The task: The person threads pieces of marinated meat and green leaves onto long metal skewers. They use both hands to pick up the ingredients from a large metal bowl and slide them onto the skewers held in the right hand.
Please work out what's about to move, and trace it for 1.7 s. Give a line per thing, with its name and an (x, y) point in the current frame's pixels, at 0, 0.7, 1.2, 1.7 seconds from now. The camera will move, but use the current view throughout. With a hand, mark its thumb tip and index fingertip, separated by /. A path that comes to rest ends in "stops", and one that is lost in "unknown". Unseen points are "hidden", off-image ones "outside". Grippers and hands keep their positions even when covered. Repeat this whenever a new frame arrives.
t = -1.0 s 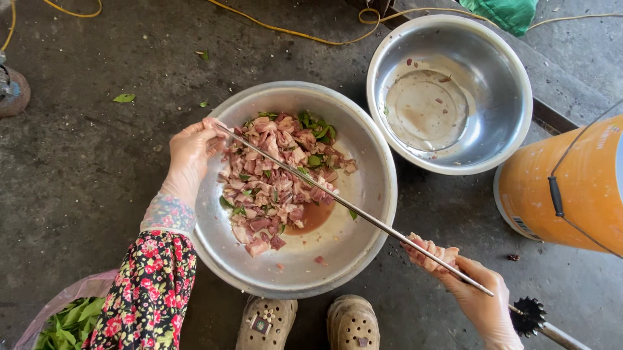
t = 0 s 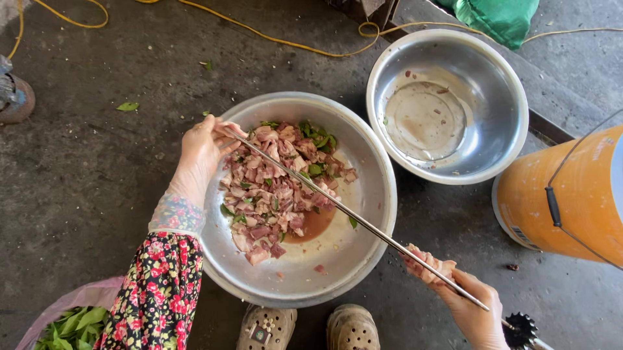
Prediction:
long metal double skewer with meat: (366, 225) (354, 216) (358, 209) (363, 216)
piece of marinated meat: (230, 132) (315, 195) (318, 188) (318, 190)
piece of marinated meat: hidden hidden (279, 248) (225, 136)
left hand: (210, 116)/(223, 122) (297, 194)/(301, 191) (280, 249)/(279, 245) (221, 127)/(224, 124)

